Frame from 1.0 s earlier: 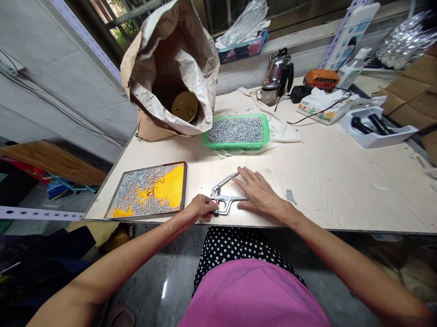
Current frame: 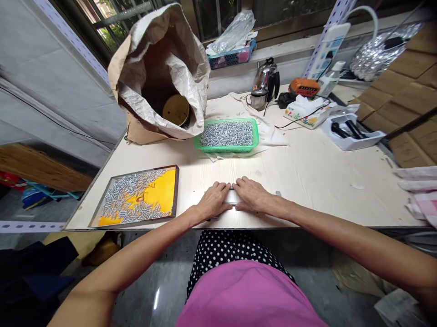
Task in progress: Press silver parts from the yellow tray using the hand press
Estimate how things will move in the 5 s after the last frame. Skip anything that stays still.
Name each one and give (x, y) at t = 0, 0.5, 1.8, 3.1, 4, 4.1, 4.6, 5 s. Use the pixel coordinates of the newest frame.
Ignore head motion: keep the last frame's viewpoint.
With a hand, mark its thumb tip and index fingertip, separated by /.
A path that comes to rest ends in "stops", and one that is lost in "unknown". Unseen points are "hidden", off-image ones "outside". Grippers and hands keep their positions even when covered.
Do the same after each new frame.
silver hand press pliers: (229, 196) (231, 193) (204, 207) (215, 201) stops
left hand: (231, 204)/(232, 189) (236, 195)/(230, 197) (149, 185)/(153, 186) (202, 206)/(201, 210) (209, 211)/(204, 214) (210, 211)/(203, 214) stops
right hand: (237, 206)/(235, 192) (232, 196)/(237, 195) (192, 184)/(192, 187) (229, 205)/(230, 209) (230, 205)/(228, 207) (228, 205)/(228, 206) (230, 181)/(227, 184) (228, 211)/(225, 182)

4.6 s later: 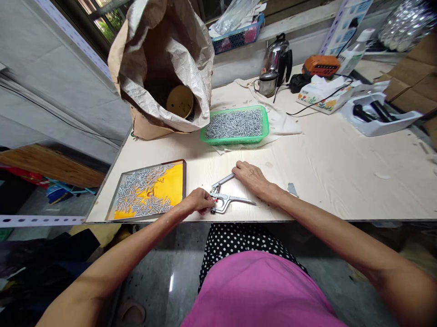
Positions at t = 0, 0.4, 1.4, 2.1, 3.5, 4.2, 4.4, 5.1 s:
silver hand press pliers: (226, 194) (226, 196) (235, 194) (240, 188) (223, 189) (219, 197) (219, 197) (225, 193)
left hand: (218, 206)/(211, 207) (220, 208)/(211, 209) (236, 203)/(234, 191) (241, 192)/(238, 189) (261, 223)/(255, 199) (161, 200)/(164, 205) (161, 200)/(165, 202) (216, 201)/(215, 206)
right hand: (239, 174)/(235, 177) (238, 204)/(233, 175) (241, 201)/(241, 189) (246, 191)/(248, 188) (209, 203)/(211, 205) (227, 154)/(224, 149) (231, 189)/(229, 188) (236, 197)/(238, 199)

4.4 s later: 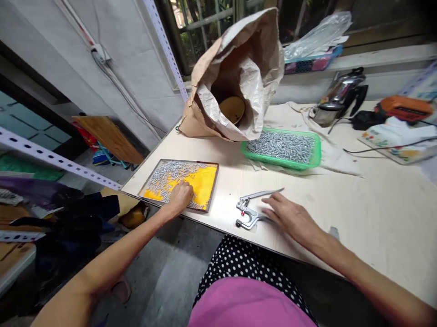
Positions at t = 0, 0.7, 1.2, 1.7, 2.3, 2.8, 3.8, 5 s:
silver hand press pliers: (255, 210) (258, 209) (256, 210) (257, 210) (257, 210) (271, 209) (255, 210) (255, 215)
left hand: (192, 192)/(193, 196) (245, 214)/(241, 218) (245, 216)/(239, 219) (248, 218)/(239, 220) (245, 216)/(237, 221) (270, 220)/(275, 204) (294, 253)/(295, 227) (197, 193)/(197, 200)
right hand: (267, 208)/(263, 205) (268, 217)/(268, 220) (270, 217)/(267, 219) (272, 226)/(272, 192) (273, 222)/(275, 203) (277, 224)/(277, 206) (282, 195)/(280, 193) (287, 150)/(284, 143)

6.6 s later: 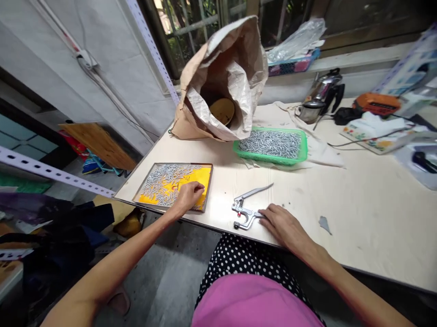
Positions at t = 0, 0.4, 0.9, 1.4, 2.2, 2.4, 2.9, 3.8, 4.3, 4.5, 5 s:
silver hand press pliers: (249, 210) (249, 209) (249, 208) (249, 208) (249, 208) (250, 208) (262, 207) (248, 204) (248, 207) stops
small silver metal part: (203, 188) (238, 215) (240, 217) (240, 219) (240, 219) (240, 218) hidden hidden hidden hidden hidden
left hand: (202, 190)/(204, 190) (239, 215)/(236, 218) (243, 217)/(238, 220) (244, 219)/(237, 222) (243, 219)/(237, 222) (243, 214)/(238, 218) (262, 217)/(264, 199) (272, 231)/(275, 214) (283, 257)/(279, 241) (241, 232)/(242, 230) (204, 192)/(204, 198)
right hand: (263, 218)/(260, 217) (265, 214)/(265, 218) (266, 214)/(265, 218) (264, 216)/(264, 213) (266, 217)/(266, 199) (267, 217)/(269, 204) (270, 220)/(269, 204) (272, 199)/(270, 195) (238, 217)/(239, 218) (234, 218)/(236, 219) (263, 148)/(261, 146)

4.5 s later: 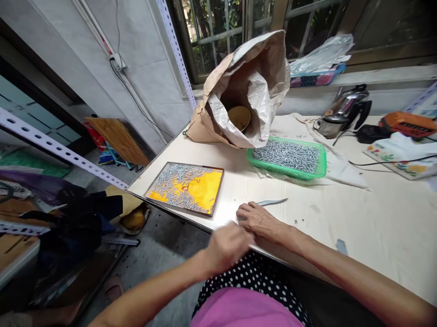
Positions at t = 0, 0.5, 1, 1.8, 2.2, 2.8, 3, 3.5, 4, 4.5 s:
small silver metal part: hidden hidden (245, 211) (243, 217) (246, 224) (246, 227) (246, 227) stops
left hand: (250, 242)/(250, 240) (213, 196)/(212, 201) (241, 212)/(242, 213) (243, 218)/(241, 221) (249, 224)/(244, 226) (249, 227)/(244, 232) (249, 228)/(244, 233) (247, 230)/(241, 236) stops
right hand: (242, 226)/(244, 227) (280, 158)/(277, 156) (276, 229)/(272, 225) (279, 232)/(279, 235) (281, 231)/(281, 238) (282, 233)/(280, 237) (279, 230)/(278, 232) (274, 200)/(270, 202) (274, 202)/(272, 205) (272, 236)/(269, 203)

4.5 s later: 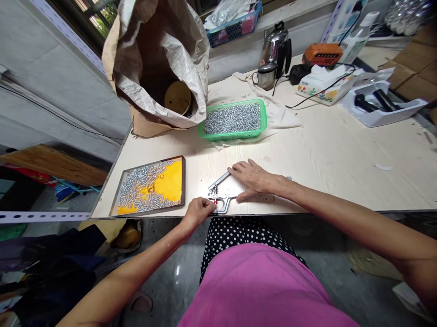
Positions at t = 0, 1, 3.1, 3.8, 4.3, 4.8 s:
silver hand press pliers: (225, 194) (238, 189) (216, 188) (218, 191) (221, 189) (220, 187)
small silver metal part: (215, 206) hidden (177, 157) hidden hidden hidden
small silver metal part: hidden hidden hidden hidden (191, 183) (209, 196)
left hand: (217, 205)/(213, 214) (238, 199)/(238, 181) (235, 202)/(241, 196) (161, 173)/(164, 176) (188, 184)/(190, 185) (207, 195)/(208, 198)
right hand: (238, 201)/(228, 173) (245, 201)/(243, 182) (179, 159)/(180, 158) (228, 194)/(225, 183) (233, 192)/(233, 194) (234, 189)/(236, 193)

